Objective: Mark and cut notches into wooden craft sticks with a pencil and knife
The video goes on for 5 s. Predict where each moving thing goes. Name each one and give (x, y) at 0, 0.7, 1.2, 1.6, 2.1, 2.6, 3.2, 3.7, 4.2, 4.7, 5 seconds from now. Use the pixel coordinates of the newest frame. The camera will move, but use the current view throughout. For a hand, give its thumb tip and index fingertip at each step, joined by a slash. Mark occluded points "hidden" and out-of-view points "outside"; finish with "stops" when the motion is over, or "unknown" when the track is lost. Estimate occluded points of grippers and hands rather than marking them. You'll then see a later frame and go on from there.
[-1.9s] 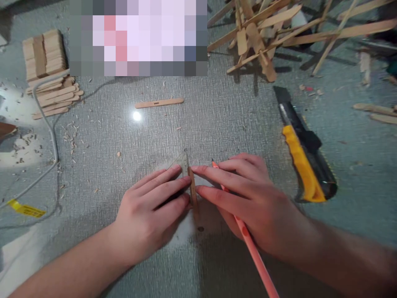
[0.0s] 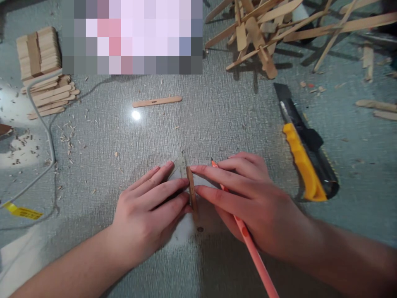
pink pencil: (247, 238) (254, 239) (280, 225) (275, 236) (270, 242) (274, 242) (280, 240) (283, 229) stops
right hand: (214, 192)/(199, 193) (214, 190)/(199, 193) (217, 201)/(215, 204) (213, 204)/(208, 211) (212, 204)/(201, 205) (213, 202)/(203, 203) (213, 200)/(207, 206) (218, 204)/(215, 210) (212, 200)/(217, 209) (211, 201)/(222, 212) (214, 201)/(229, 217)

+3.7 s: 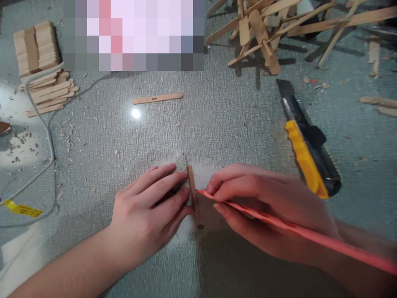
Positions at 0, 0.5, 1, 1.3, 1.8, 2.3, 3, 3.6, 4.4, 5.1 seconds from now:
pink pencil: (285, 226) (283, 228) (283, 227) (282, 228) (282, 224) (284, 226) (314, 228) hidden (251, 196) (259, 192)
left hand: (190, 208)/(190, 195) (189, 206)/(190, 195) (189, 204)/(190, 196) (187, 205)/(189, 196) (187, 205)/(189, 195) (187, 205)/(189, 196) (181, 194)/(182, 191) (147, 209)/(162, 223) (160, 181)/(164, 189) (166, 165)/(163, 178)
right hand: (219, 201)/(216, 207) (213, 197)/(218, 206) (212, 198)/(223, 209) (215, 199)/(230, 215) (215, 198)/(226, 212) (214, 198)/(225, 210) (228, 200)/(240, 210) (251, 225)/(261, 264) (242, 182)/(238, 206) (241, 176)/(243, 204)

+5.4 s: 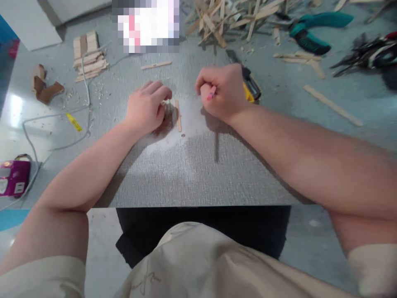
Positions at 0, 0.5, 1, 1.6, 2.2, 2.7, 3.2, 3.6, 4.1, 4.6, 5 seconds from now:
pink pencil: (212, 91) (210, 101) (201, 93) (188, 83) (185, 84) (185, 84) (182, 84) (182, 88) (228, 73) (208, 122) (206, 125)
wooden craft stick: (178, 116) (176, 117) (176, 117) (183, 119) (182, 118) (182, 120) (182, 120) (184, 122) (175, 116) stops
left hand: (160, 105)/(168, 104) (177, 123)/(180, 100) (184, 132)/(179, 103) (169, 105)/(176, 107) (169, 108)/(175, 109) (166, 104)/(171, 100) (164, 107)/(171, 108) (181, 125)/(178, 120) (162, 109)/(172, 99) (172, 117)/(169, 96) (173, 128)/(170, 107)
right hand: (199, 87)/(201, 98) (199, 92)/(195, 98) (200, 92)/(195, 85) (206, 87)/(196, 84) (190, 106)/(193, 120) (202, 108)/(199, 118) (209, 89)/(195, 88) (193, 87)/(190, 93) (203, 85)/(205, 81) (192, 106)/(179, 109) (189, 110)/(181, 116)

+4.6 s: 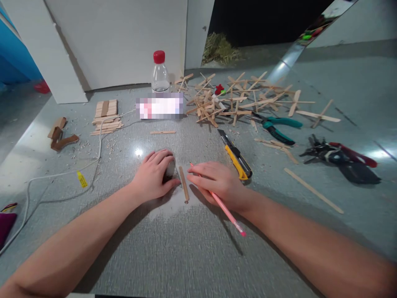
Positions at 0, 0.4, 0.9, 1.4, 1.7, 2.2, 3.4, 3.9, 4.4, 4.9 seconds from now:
pink pencil: (215, 197) (211, 196) (213, 195) (217, 198) (213, 197) (209, 200) (211, 204) (208, 203) (209, 200) (209, 199)
clear plastic triangle ruler: (174, 174) (174, 179) (175, 180) (174, 176) (176, 178) (176, 178) (179, 181) stops
left hand: (179, 181)/(177, 161) (180, 193)/(178, 171) (178, 187)/(179, 167) (178, 178)/(180, 172) (182, 187)/(183, 173) (183, 186)/(182, 174) (186, 189)/(185, 172) stops
right hand: (199, 180)/(188, 181) (197, 181)/(189, 185) (198, 181)/(190, 185) (197, 184)/(193, 187) (188, 196)/(190, 185) (186, 198)/(189, 187) (188, 199)/(189, 190) (187, 194)/(188, 190) (189, 192)/(191, 190) (191, 190)/(190, 189)

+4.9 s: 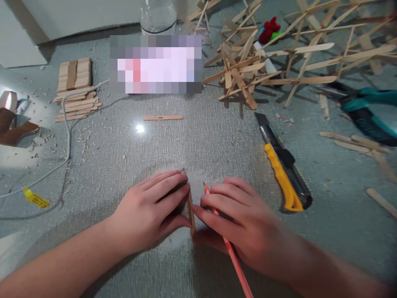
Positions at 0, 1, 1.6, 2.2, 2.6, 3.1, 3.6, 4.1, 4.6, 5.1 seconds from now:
pink pencil: (228, 245) (228, 244) (228, 243) (228, 243) (228, 243) (267, 241) (267, 245) stops
left hand: (192, 222)/(190, 189) (192, 219)/(189, 187) (192, 219)/(189, 187) (192, 218)/(189, 187) (191, 219)/(189, 188) (191, 217)/(189, 187) (190, 214)/(189, 187) stops
right hand: (198, 226)/(197, 216) (198, 224)/(196, 216) (198, 224)/(197, 217) (198, 224)/(198, 218) (197, 223)/(198, 217) (234, 225)/(206, 213) (205, 215)/(219, 225) (203, 209)/(221, 224) stops

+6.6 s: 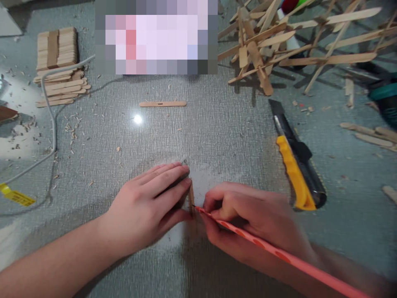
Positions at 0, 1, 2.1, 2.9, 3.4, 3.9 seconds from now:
pink pencil: (279, 253) (279, 252) (281, 252) (227, 260) (234, 259) hidden
clear plastic triangle ruler: (184, 199) (183, 199) (184, 200) (177, 200) (175, 193) (177, 191)
left hand: (190, 211)/(191, 185) (189, 211)/(190, 184) (190, 211)/(192, 184) (191, 215)/(188, 184) (188, 210)/(183, 181) (183, 205)/(185, 179)
right hand: (207, 207)/(227, 227) (208, 207)/(231, 225) (207, 210)/(228, 229) (216, 212)/(191, 200) (216, 215)/(197, 204) unknown

